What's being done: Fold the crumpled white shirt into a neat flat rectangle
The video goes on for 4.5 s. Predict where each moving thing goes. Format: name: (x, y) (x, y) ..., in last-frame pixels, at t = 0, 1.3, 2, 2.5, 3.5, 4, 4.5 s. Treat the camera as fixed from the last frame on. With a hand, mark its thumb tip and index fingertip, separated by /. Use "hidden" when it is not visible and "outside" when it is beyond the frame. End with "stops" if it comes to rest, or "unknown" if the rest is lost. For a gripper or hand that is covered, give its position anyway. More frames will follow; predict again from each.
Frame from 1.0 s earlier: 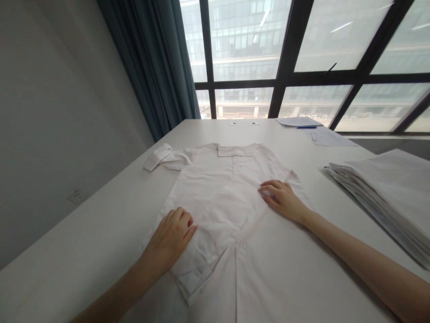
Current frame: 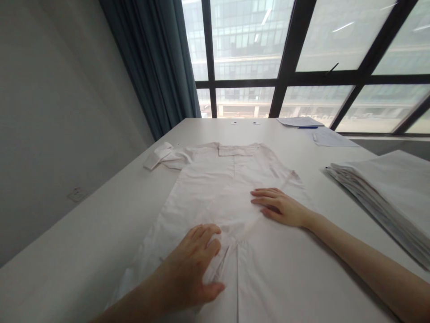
white long-sleeved shirt: (236, 220) (235, 221) (234, 220) (233, 215) stops
left hand: (213, 279)/(217, 261) (200, 258)/(209, 259) (211, 257)/(234, 240) (217, 270)/(236, 244) (202, 235)/(217, 218) (192, 219)/(193, 225) (192, 219)/(195, 218)
right hand: (262, 211)/(251, 203) (258, 219)/(254, 219) (258, 207)/(248, 207) (238, 199)/(232, 187) (266, 155)/(269, 151) (276, 155)/(278, 156) (276, 158)/(279, 156)

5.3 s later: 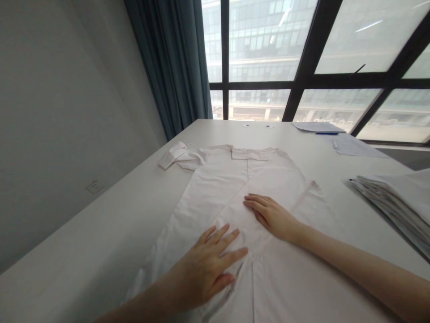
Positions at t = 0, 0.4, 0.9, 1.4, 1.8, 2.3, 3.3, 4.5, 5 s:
left hand: (228, 274)/(247, 252) (235, 309)/(253, 268) unknown
right hand: (255, 210)/(244, 203) (260, 189)/(255, 179) (267, 167)/(267, 160) (271, 164)/(272, 158) (275, 159)/(274, 153) (260, 209)/(252, 193) (265, 250)/(255, 249) (280, 233)/(270, 231) (280, 235)/(271, 237)

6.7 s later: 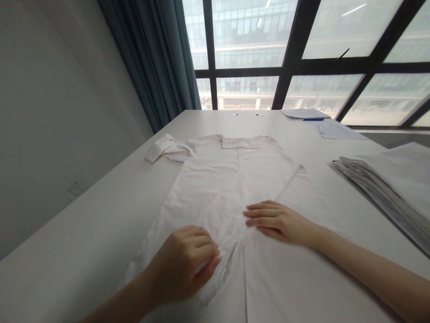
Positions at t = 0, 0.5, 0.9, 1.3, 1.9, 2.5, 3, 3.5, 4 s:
left hand: (217, 255)/(216, 263) (208, 276)/(220, 266) (215, 267)/(211, 276) (203, 278)/(213, 263) (195, 267)/(203, 266) (200, 269)/(204, 267) (197, 253)/(201, 255) (195, 265)/(211, 271) (212, 273)/(215, 270)
right hand: (259, 230)/(246, 226) (258, 229)/(245, 225) (259, 229)/(245, 225) (254, 282)/(230, 265) (249, 291)/(224, 259) (246, 290)/(222, 260) (248, 288)/(222, 262) (246, 287)/(222, 260) (246, 280)/(225, 257)

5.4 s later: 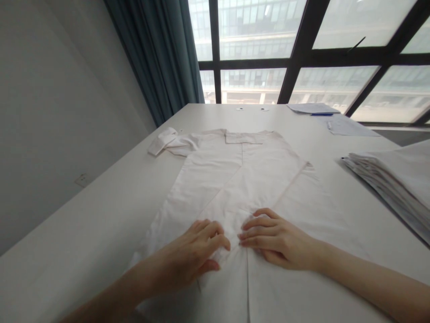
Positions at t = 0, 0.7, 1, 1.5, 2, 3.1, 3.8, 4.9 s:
left hand: (215, 263)/(229, 252) (217, 262)/(242, 244) (222, 270)/(245, 244) (221, 271)/(245, 242) (220, 272)/(243, 241) (221, 244)/(237, 221) (221, 253)/(235, 228) (218, 242)/(217, 207)
right hand: (257, 249)/(240, 248) (260, 215)/(250, 209) (261, 217)/(246, 204) (255, 211)/(241, 197) (251, 171)/(246, 161) (260, 155)/(259, 149) (280, 163)/(278, 155) (260, 168)/(258, 159)

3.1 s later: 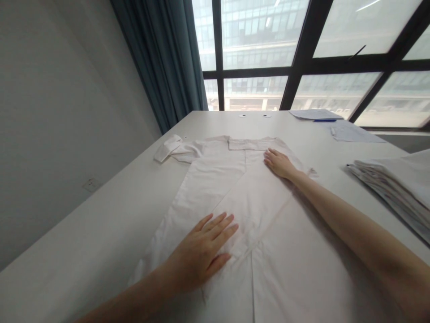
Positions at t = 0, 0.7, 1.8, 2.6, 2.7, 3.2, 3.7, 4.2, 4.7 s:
left hand: (225, 253)/(241, 230) (225, 263)/(240, 238) (223, 252)/(221, 215) (209, 204)/(215, 187) (191, 177)/(194, 164) (166, 143)/(166, 149) (278, 200)/(277, 200) (210, 172)/(209, 158) (203, 172)/(198, 154)
right hand: (264, 162)/(263, 156) (284, 171)/(281, 162) (264, 176)/(261, 166) (279, 205)/(270, 190) (280, 205)/(270, 190) (282, 204)/(271, 189) (297, 190)/(284, 180) (284, 215)/(273, 195) (324, 180)/(319, 174)

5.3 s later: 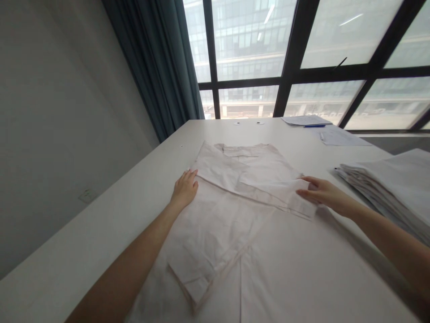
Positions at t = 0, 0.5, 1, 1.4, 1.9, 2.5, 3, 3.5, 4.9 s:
white long-sleeved shirt: (239, 222) (239, 221) (240, 218) (240, 219) (240, 219) (240, 219) (240, 220) (240, 219) (238, 207)
left hand: (195, 182)/(196, 171) (193, 173)/(194, 165) (186, 169)/(188, 167) (189, 171)/(196, 166) (212, 181)/(212, 170) (197, 173)/(202, 165) (197, 173)/(199, 165) (200, 175)/(200, 167) (216, 154)/(214, 149)
right hand: (295, 191)/(294, 185) (303, 178)/(295, 166) (302, 198)/(295, 196) (305, 222)/(301, 221) (263, 237)/(249, 219) (272, 235)/(276, 243) (274, 215)/(280, 222) (274, 214)/(267, 208) (259, 230)/(242, 213)

